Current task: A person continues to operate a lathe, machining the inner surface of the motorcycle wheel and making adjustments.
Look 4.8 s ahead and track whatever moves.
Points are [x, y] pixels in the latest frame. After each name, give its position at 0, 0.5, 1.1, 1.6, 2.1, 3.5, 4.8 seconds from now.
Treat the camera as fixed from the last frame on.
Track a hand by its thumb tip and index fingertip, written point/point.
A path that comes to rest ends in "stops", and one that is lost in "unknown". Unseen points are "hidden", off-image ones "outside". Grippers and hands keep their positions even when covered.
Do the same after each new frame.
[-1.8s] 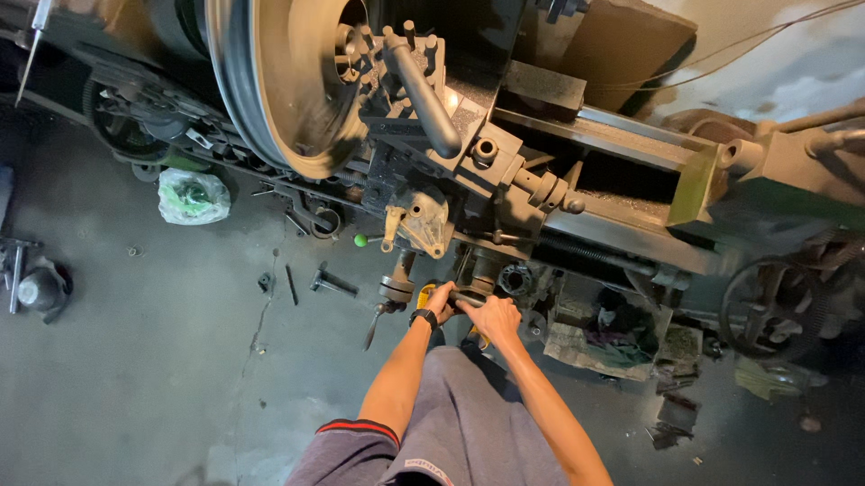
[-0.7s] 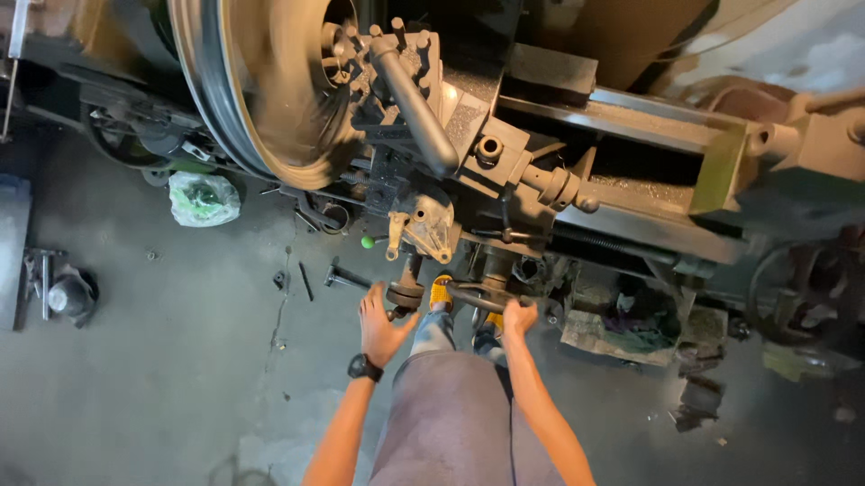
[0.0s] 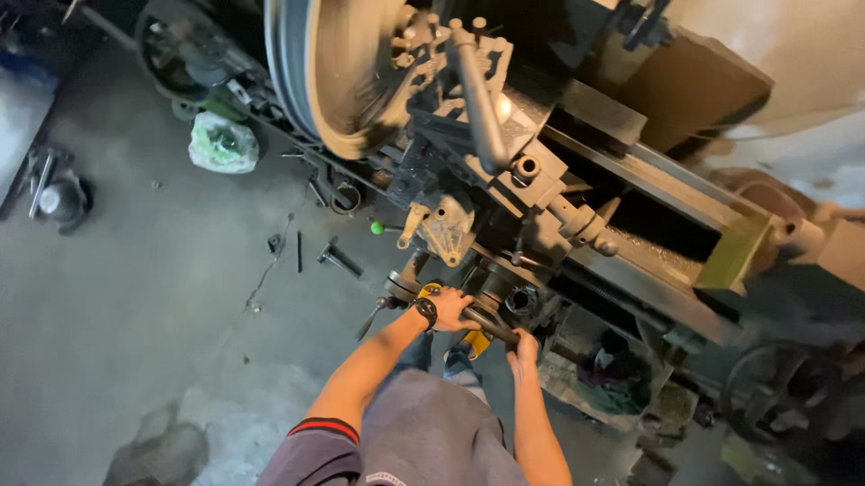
left hand: [485, 337]/[474, 307] [498, 346]/[478, 311] [502, 352]/[490, 319] [496, 341]/[480, 321] [506, 340]/[496, 324] [515, 348]/[499, 327] [511, 335]/[491, 315]

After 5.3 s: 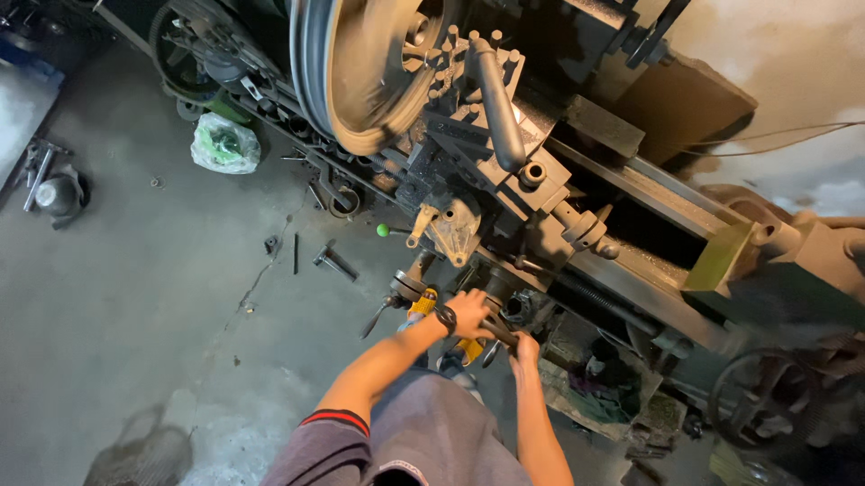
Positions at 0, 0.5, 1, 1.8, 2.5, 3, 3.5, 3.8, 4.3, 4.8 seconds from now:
left hand: [499, 348]/[485, 319] [502, 343]/[489, 322] [504, 348]/[497, 325] [495, 344]/[473, 319] [508, 343]/[488, 320] [494, 347]/[495, 328] [411, 294]/[408, 301] [413, 292]/[422, 301] [417, 293]/[415, 296] [490, 339]/[482, 355]

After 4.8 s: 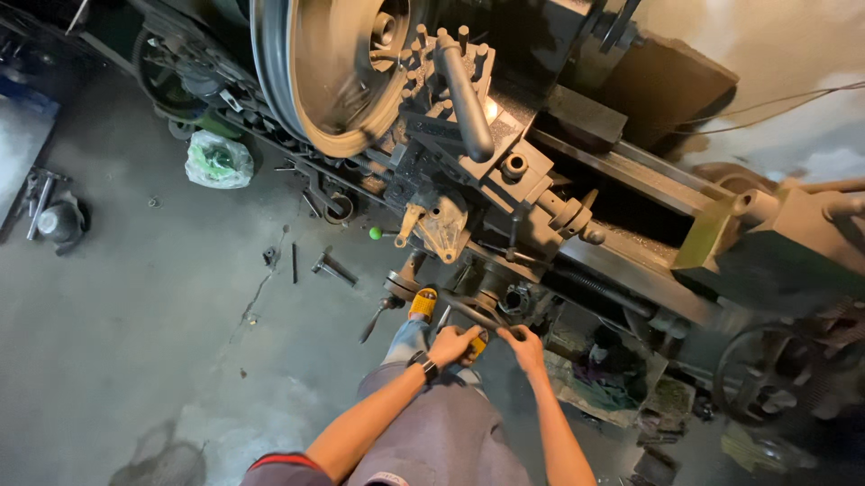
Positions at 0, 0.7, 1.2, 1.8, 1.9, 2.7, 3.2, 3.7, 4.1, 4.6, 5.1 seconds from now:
left hand: [483, 332]/[477, 349] [485, 311]/[472, 318] [475, 307]/[461, 311] [474, 305]/[457, 307] [473, 305]/[457, 306] [496, 317]/[479, 324] [485, 313]/[472, 319] [476, 309]/[459, 314] [478, 309]/[464, 312] [476, 298]/[454, 300] [504, 314]/[462, 320]

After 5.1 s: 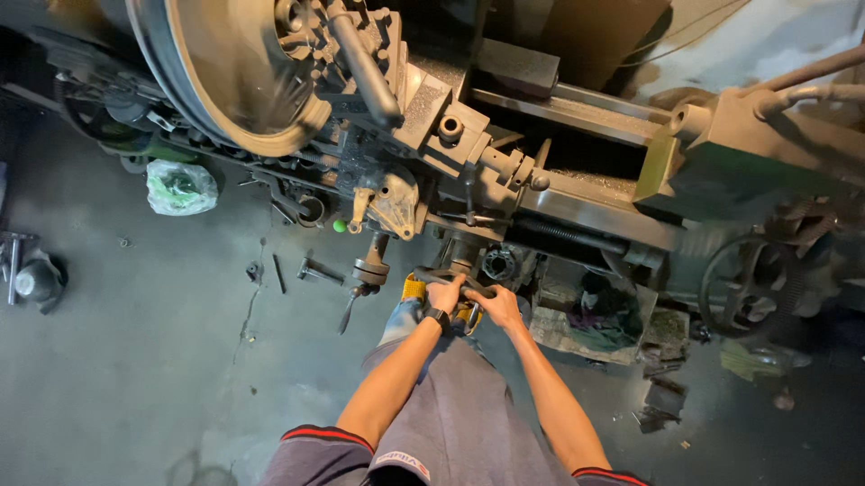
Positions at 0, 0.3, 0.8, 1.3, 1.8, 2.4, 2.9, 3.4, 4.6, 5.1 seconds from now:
left hand: [472, 276]/[436, 291] [461, 279]/[442, 288] [454, 279]/[446, 288] [450, 276]/[440, 283] [443, 277]/[430, 284] [442, 272]/[426, 283] [468, 279]/[436, 293] [457, 280]/[445, 288] [439, 264]/[430, 277] [464, 279]/[435, 291]
right hand: [461, 297]/[479, 301] [457, 297]/[477, 306] [454, 293]/[478, 301] [444, 293]/[475, 300] [461, 301]/[477, 293] [465, 300]/[481, 305] [454, 298]/[476, 309] [446, 295]/[465, 303] [462, 295]/[477, 301] [451, 294]/[475, 304]

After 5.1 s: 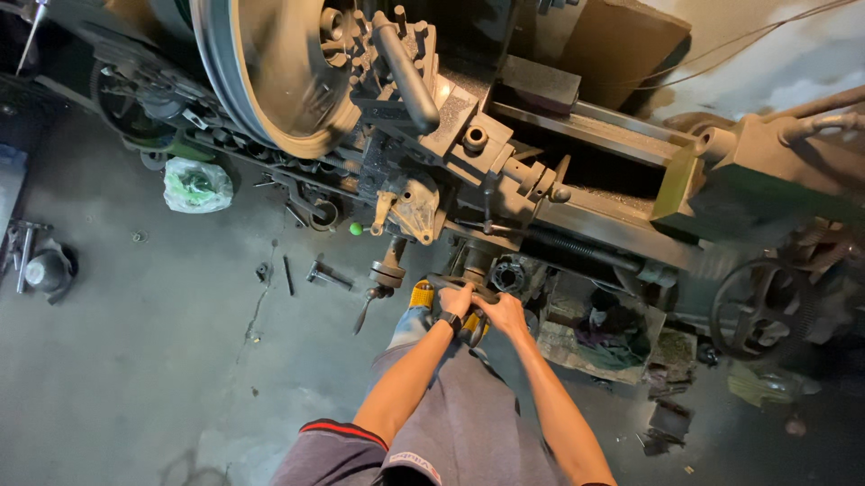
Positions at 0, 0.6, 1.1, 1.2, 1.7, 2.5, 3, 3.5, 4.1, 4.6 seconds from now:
left hand: [480, 288]/[449, 298] [466, 284]/[455, 291] [461, 281]/[450, 288] [460, 282]/[450, 287] [449, 279]/[442, 297] [455, 277]/[437, 288] [451, 279]/[438, 292] [439, 274]/[428, 291] [476, 283]/[449, 294] [467, 287]/[455, 295]
right hand: [467, 301]/[489, 314] [461, 304]/[485, 305] [479, 305]/[489, 311] [479, 304]/[491, 311] [476, 302]/[491, 314] [452, 298]/[478, 315] [484, 307]/[494, 302] [476, 303]/[491, 306] [467, 300]/[484, 315] [456, 300]/[477, 309]

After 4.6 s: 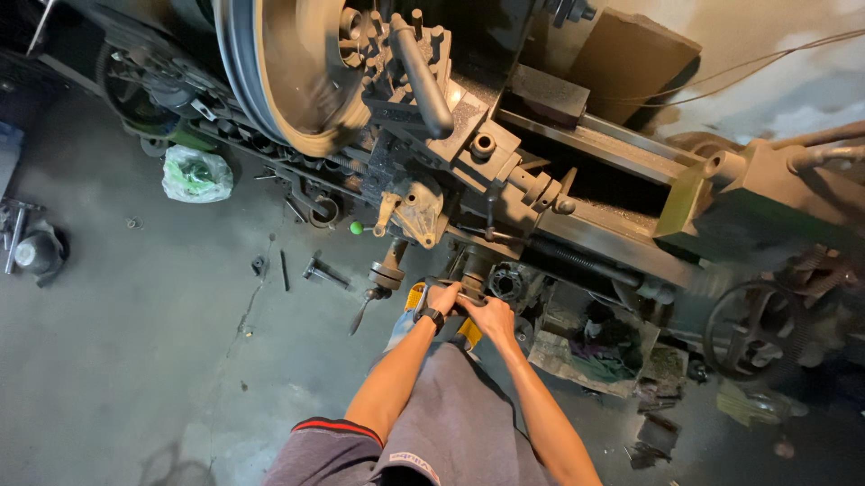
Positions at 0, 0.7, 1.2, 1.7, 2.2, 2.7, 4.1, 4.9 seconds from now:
right hand: [456, 305]/[476, 316] [479, 313]/[485, 315] [477, 310]/[487, 318] [470, 306]/[483, 318] [454, 306]/[479, 312] [481, 314]/[488, 310] [464, 303]/[481, 321] [479, 312]/[492, 306]

